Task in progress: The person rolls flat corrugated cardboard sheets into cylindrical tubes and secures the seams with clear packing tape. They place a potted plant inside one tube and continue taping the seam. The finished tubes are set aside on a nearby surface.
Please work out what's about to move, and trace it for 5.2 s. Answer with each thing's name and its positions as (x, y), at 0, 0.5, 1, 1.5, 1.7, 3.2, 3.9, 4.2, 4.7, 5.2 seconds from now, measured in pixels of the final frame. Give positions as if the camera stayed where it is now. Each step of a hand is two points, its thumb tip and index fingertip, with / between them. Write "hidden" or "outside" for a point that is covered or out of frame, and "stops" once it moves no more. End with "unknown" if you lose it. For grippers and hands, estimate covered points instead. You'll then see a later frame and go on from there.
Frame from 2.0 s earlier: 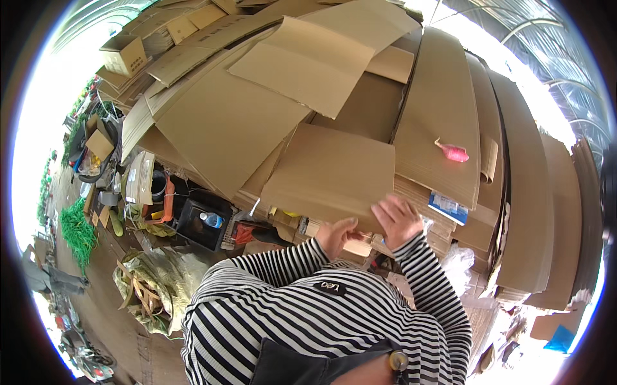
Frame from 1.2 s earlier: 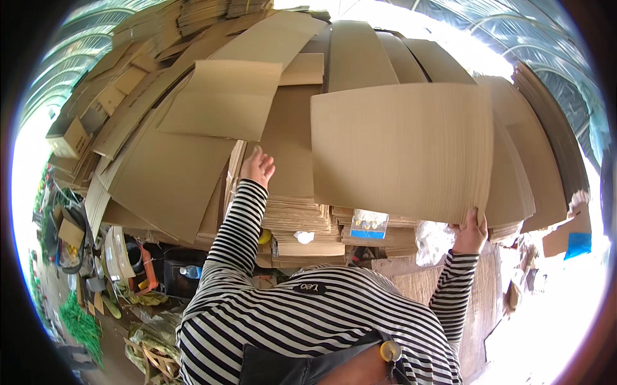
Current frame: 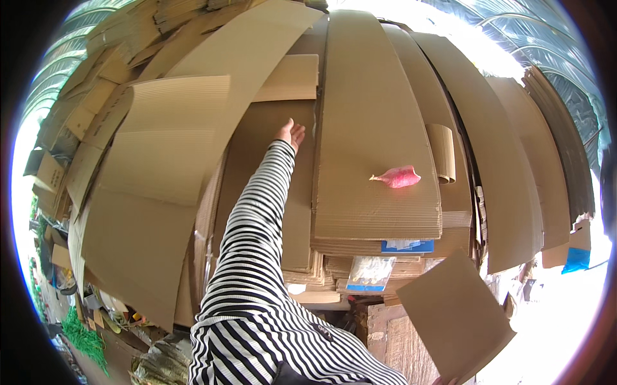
short corrugated cardboard sheet: (455, 316) (441, 341) (435, 342) (442, 340) (452, 338) outside outside outside outside outside
long corrugated cardboard strip with curled end: (289, 78) (295, 79) (298, 82) (297, 100) (294, 114) (463, 338) (449, 349) (442, 338) (461, 342) (453, 339)
left hand: (292, 118)/(296, 124) (297, 86)/(295, 97) (290, 94)/(295, 91) (316, 93)/(319, 89) (344, 90)/(335, 82) unknown
right hand: (460, 366)/(458, 362) (450, 372)/(446, 371) (445, 374)/(442, 374) outside/(435, 382) outside/(441, 381) outside outside outside outside outside

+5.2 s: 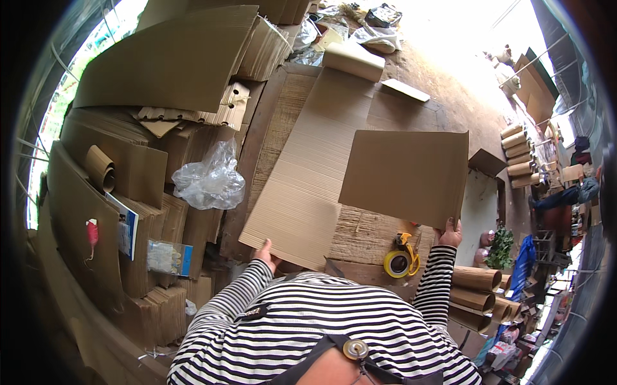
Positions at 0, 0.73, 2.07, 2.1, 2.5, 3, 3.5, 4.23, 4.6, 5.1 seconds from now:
short corrugated cardboard sheet: (407, 176) (370, 185) hidden hidden hidden hidden hidden hidden hidden hidden
long corrugated cardboard strip with curled end: (310, 159) (383, 64) stops
left hand: (265, 237)/(271, 239) (293, 263)/(293, 264) (397, 285)/(397, 281) (401, 286)/(400, 282) (424, 313)/(423, 311) (434, 347)/(433, 343) (439, 359)/(439, 354) (467, 338)/(467, 337) (477, 333)/(474, 331) (487, 312)/(483, 311)
right hand: (452, 215)/(451, 211) (431, 202)/(429, 193) unknown

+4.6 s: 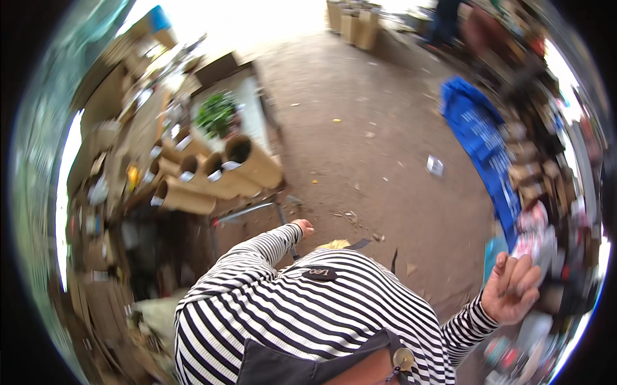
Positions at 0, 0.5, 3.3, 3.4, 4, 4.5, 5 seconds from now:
small creased cardboard scrap: hidden hidden (150, 77) (150, 77) (149, 94) (165, 70) (204, 12)
left hand: (312, 230)/(309, 229) (325, 190)/(321, 192) (229, 62)/(234, 65) (227, 59)/(232, 62) (208, 39)/(213, 39) (228, 34)/(233, 37) (239, 26)/(244, 31)
right hand: (534, 292)/(519, 294) (422, 157)/(423, 155) (212, 68)/(212, 69) (207, 73)/(208, 74) (188, 108)/(188, 110) (184, 75)/(185, 75) (193, 36)/(190, 40)

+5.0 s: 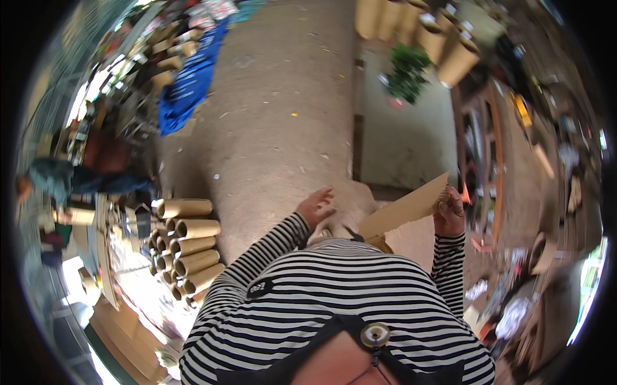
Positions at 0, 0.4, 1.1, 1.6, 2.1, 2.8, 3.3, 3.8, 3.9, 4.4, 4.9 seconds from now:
small creased cardboard scrap: (405, 209) (222, 36) outside outside outside outside outside outside outside outside outside
left hand: (332, 213)/(329, 189) (300, 147)/(275, 106) (242, 32)/(244, 31) outside outside outside outside outside outside (476, 0)/(477, 5) (509, 37)/(511, 45)
right hand: (441, 206)/(448, 184) (306, 98)/(293, 82) (280, 26)/(282, 20) (287, 1)/outside outside outside outside outside outside (468, 5)/(470, 7) (501, 33)/(503, 37)

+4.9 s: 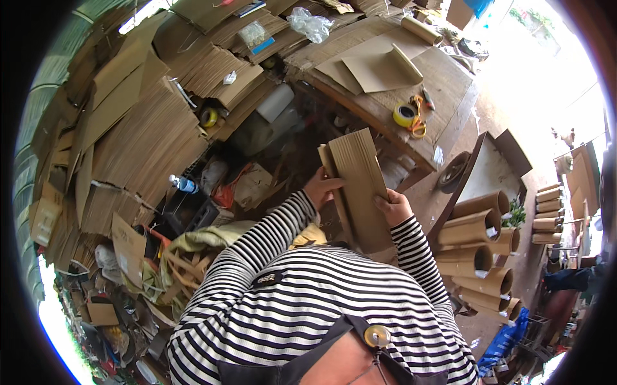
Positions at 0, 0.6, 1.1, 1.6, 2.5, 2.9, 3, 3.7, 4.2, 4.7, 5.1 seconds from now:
short corrugated cardboard sheet: (383, 70) (383, 70) (381, 78) (386, 72) (381, 67) (381, 67) (381, 67) (356, 98) (365, 82) stops
small creased cardboard scrap: (359, 191) (323, 112) (300, 69) (336, 46) (365, 90) (365, 84) (366, 83) (369, 68) (439, 54) (433, 78) (433, 78)
left hand: (341, 180)/(341, 167) (294, 108)/(300, 105) (278, 67)/(282, 69) (313, 40)/(318, 42) (348, 79)/(346, 83) (334, 87)/(334, 91) (337, 88)/(337, 91) (338, 95)/(337, 98) (338, 92)/(336, 97) (334, 91)/(331, 94) (330, 97)/(329, 98)
right hand: (377, 197)/(372, 190) (357, 99)/(358, 103) (366, 102)/(371, 96) (374, 95)/(372, 89) (365, 93)/(365, 90) (364, 95)/(363, 86) (365, 93)/(363, 85) (383, 76)/(379, 67) (435, 65)/(435, 55) (356, 101)/(358, 92) (354, 106)/(357, 94)

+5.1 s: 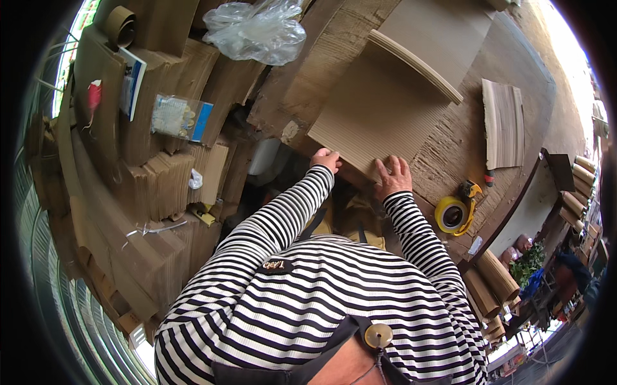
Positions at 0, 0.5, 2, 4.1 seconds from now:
short corrugated cardboard sheet: (384, 108) (385, 109) (413, 105) (413, 105)
left hand: (337, 151)/(335, 153) (334, 148)/(323, 146) (421, 85)/(433, 60) (442, 159)/(451, 152)
right hand: (377, 186)/(379, 159) (377, 184)/(375, 160) (368, 186)/(368, 165) (476, 251)/(479, 247)

